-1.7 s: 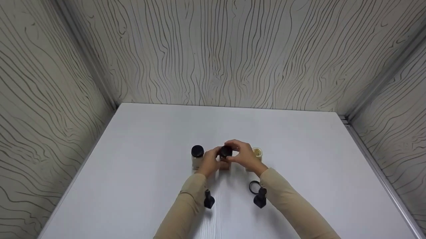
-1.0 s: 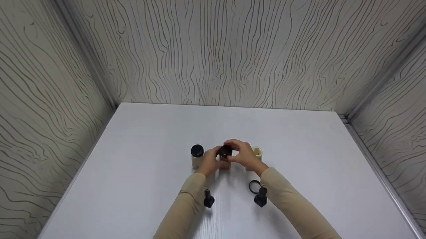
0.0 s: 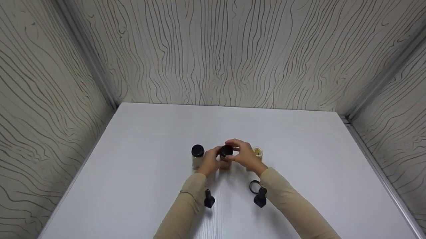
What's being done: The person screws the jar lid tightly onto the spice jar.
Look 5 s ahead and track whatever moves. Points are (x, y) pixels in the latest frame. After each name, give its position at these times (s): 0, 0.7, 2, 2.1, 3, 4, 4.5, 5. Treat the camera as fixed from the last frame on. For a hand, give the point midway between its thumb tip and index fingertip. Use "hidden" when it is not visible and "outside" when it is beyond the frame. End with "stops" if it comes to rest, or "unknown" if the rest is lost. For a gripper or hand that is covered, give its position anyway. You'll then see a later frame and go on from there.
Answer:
left hand: (232, 161) (232, 161) (232, 160) (233, 161) (229, 157) (232, 156) (236, 158) (242, 162)
right hand: (230, 156) (231, 156) (230, 157) (230, 157) (232, 156) (240, 163) (242, 168) (245, 174)

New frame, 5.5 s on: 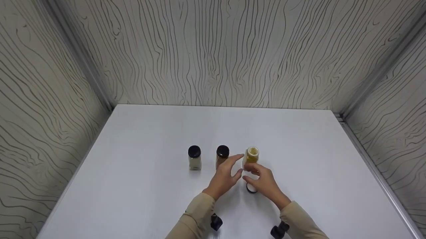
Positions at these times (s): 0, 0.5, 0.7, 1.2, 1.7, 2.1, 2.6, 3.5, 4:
left hand: (248, 167) (251, 168) (251, 167) (251, 162) (254, 161) stops
right hand: (248, 177) (252, 181) (253, 183) (255, 187) (255, 190) (255, 191) (254, 191) (257, 187) (257, 188)

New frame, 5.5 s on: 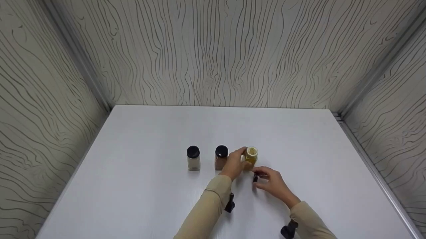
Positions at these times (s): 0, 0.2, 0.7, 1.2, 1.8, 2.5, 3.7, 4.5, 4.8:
black jar lid: (256, 179) (256, 178) (255, 177) (256, 176) (258, 173) (261, 169) (263, 163) (264, 158) (262, 155)
right hand: (257, 182) (258, 183) (258, 182) (259, 181) (260, 179) (264, 174) (267, 167) (269, 163) (268, 160)

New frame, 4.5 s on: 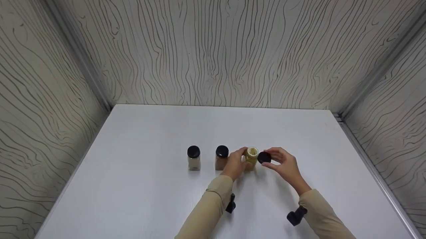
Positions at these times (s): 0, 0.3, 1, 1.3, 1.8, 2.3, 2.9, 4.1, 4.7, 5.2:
black jar lid: (264, 158) (263, 155) (259, 151) (256, 149) (254, 149) stops
right hand: (269, 163) (268, 160) (263, 155) (262, 154) (259, 154) stops

